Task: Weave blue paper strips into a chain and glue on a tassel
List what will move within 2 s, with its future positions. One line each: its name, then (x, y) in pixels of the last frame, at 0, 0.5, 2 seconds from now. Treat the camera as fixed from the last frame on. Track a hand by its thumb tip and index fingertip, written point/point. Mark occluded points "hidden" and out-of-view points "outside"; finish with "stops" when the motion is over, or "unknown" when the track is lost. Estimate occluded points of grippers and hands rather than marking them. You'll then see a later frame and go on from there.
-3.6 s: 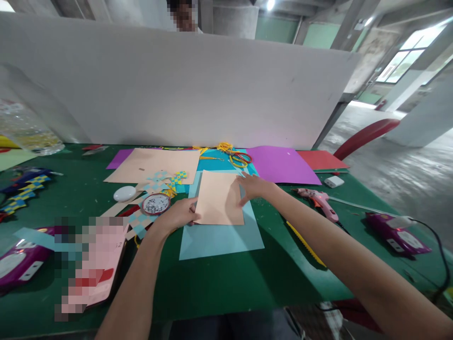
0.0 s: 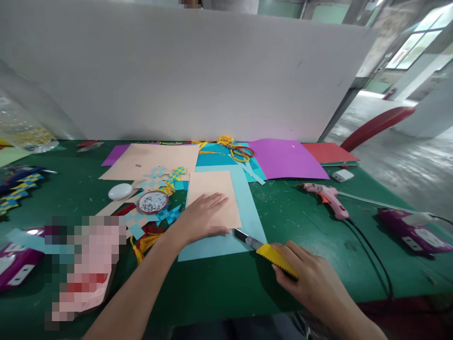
yellow utility knife: (273, 256) (271, 256) (260, 264)
left hand: (230, 233)/(229, 199) (230, 233)/(229, 200) (229, 217)/(231, 200)
right hand: (280, 263)/(271, 249) (278, 262)/(271, 249) (264, 273)/(255, 249)

